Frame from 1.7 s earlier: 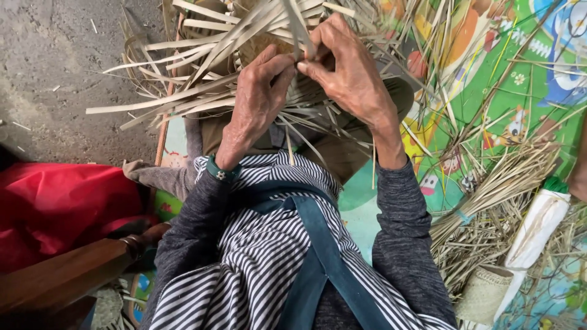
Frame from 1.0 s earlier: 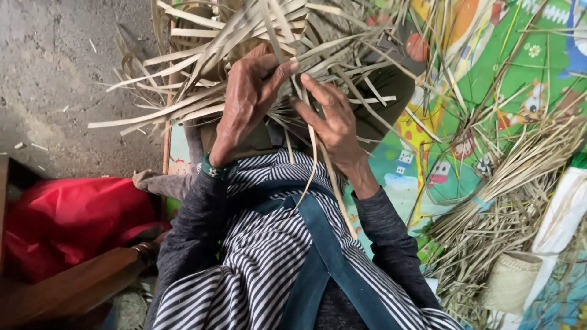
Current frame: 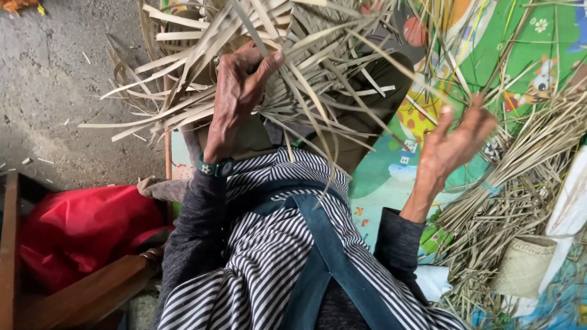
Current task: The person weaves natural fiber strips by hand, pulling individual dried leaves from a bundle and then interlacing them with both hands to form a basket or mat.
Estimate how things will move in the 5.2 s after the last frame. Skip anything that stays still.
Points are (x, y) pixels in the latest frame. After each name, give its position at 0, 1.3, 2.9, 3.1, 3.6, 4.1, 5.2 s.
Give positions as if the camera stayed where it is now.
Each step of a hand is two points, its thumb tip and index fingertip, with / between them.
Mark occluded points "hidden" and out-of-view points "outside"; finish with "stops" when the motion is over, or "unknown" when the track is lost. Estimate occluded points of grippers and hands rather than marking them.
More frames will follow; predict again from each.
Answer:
partly woven dried-leaf basket: (273, 51) (296, 55) (278, 68) (282, 69) (274, 62) (275, 59) (262, 58)
left hand: (280, 58)/(279, 73) (288, 108)/(273, 119) (293, 95)/(280, 89) (295, 93)/(278, 91) (291, 95)/(287, 72) (286, 95)/(268, 72) (280, 86)/(275, 41)
right hand: (452, 104)/(478, 91) (314, 88)/(328, 61) unknown

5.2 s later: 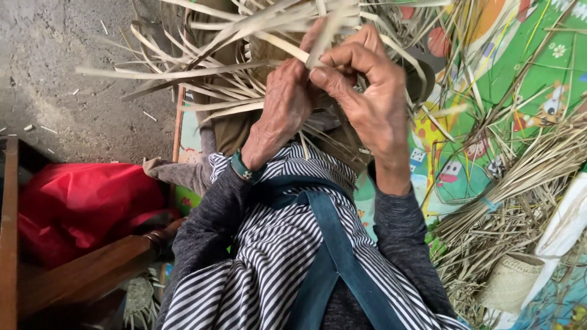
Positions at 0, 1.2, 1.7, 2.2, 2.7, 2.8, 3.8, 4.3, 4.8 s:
left hand: (306, 80)/(311, 33) (267, 83)/(257, 71) (299, 68)/(288, 62) (309, 47)/(291, 50) (296, 72)/(290, 41) (298, 72)/(297, 43) (292, 69)/(289, 69) (284, 60)/(294, 55) (286, 82)/(306, 65)
right hand: (312, 79)/(319, 73) (321, 58)/(313, 48) (321, 57)/(312, 48) (306, 57)/(310, 50) (301, 55)/(308, 56) (300, 55)/(307, 55) (318, 63)/(308, 50) (323, 59)/(315, 52) (319, 63)/(322, 49)

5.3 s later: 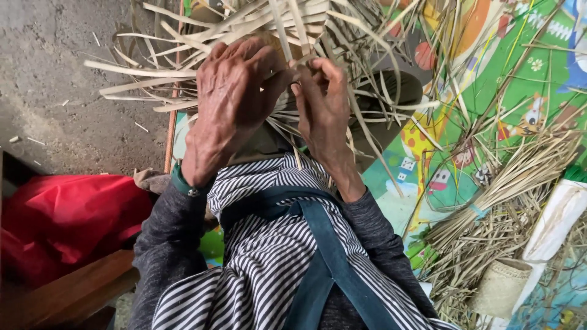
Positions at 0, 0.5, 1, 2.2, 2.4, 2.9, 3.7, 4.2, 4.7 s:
partly woven dried-leaf basket: (289, 48) (293, 51) (290, 54) (296, 52) (299, 52) (292, 45) (265, 46) (289, 54) (291, 57)
left hand: (290, 68)/(271, 80) (264, 46)/(265, 58) (297, 57)/(290, 52) (302, 82)/(295, 93) (303, 80)/(297, 94) (300, 93)/(290, 99) (291, 84)/(285, 91) (281, 116)/(293, 78) (286, 100)/(283, 100)
right hand: (294, 85)/(297, 64) (293, 98)/(301, 84) (296, 116)/(295, 118) (381, 6)/(365, 6) (320, 109)/(323, 81) (287, 58)/(340, 24) outside (312, 122)/(316, 118) (300, 79)/(275, 81)

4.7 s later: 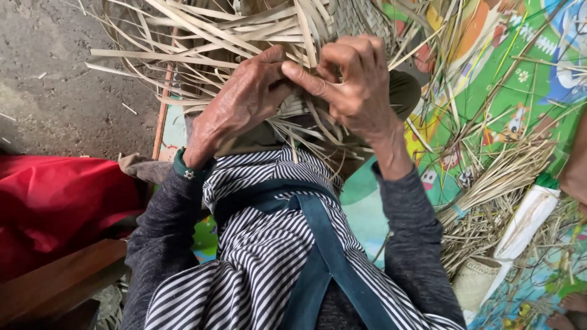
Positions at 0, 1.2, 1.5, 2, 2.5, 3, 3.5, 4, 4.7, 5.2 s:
left hand: (291, 89)/(289, 89) (299, 91)/(296, 82) (303, 86)/(297, 82) (301, 76)/(289, 89) (301, 70)/(299, 74) (292, 81)/(285, 88) (289, 78)/(280, 88) (299, 58)/(286, 70) (285, 100)/(289, 46) (296, 76)/(273, 75)
right hand: (310, 68)/(286, 68) (359, 42)/(365, 52) (357, 62)/(366, 70) (398, 46)/(398, 49) (324, 80)/(326, 69) (308, 86)/(303, 77) (311, 66)/(301, 63) (311, 44)/(306, 33) (315, 63)/(324, 62) (328, 58)/(337, 64)

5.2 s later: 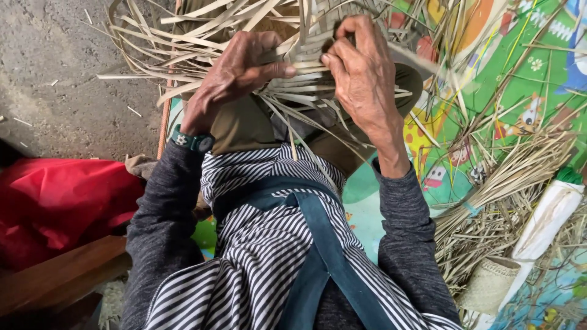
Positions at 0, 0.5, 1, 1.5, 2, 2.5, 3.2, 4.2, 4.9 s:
partly woven dried-leaf basket: (298, 39) (298, 38) (295, 38) (291, 37) (286, 37) (284, 38) (281, 38) (282, 37) (285, 36)
left hand: (293, 75)/(271, 74) (291, 79)/(280, 68) (300, 70)/(289, 64) (301, 61)/(289, 61) (303, 56)/(278, 15) (285, 58)/(283, 48) (280, 61)/(282, 72) (291, 60)/(288, 72) (287, 49)/(281, 54)
right hand: (325, 56)/(334, 61) (316, 55)/(341, 37) (312, 48)/(326, 45) (319, 42)/(329, 31) (314, 39)/(321, 24) (309, 45)/(314, 27) (306, 44)/(306, 42) (310, 42)/(311, 36) (304, 29)/(315, 30)

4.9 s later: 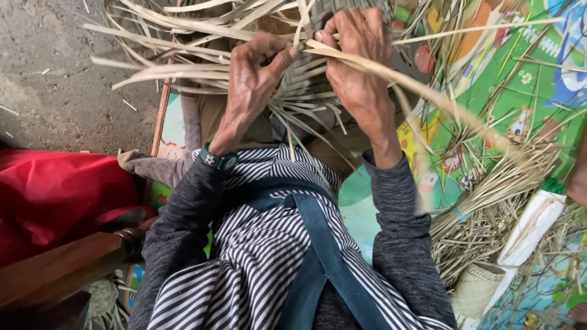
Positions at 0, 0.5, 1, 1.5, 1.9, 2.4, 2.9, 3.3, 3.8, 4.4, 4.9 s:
left hand: (299, 52)/(293, 57) (293, 53)/(285, 48) (283, 76)/(281, 81) (291, 75)/(285, 86) (295, 79)/(293, 80) (299, 85)/(298, 76) (308, 78)/(295, 76) (305, 70)/(300, 78) (298, 68)/(295, 73) (285, 85)/(288, 88) (285, 101)/(283, 101)
right hand: (318, 34)/(329, 35) (312, 39)/(325, 44) (302, 40)/(295, 38) (303, 35)/(293, 30) (336, 46)/(336, 47) (321, 57)/(332, 65) (322, 56)/(332, 63) (360, 37)/(372, 35) (318, 68)/(312, 48) (295, 88)/(303, 77) (283, 78)/(292, 82)

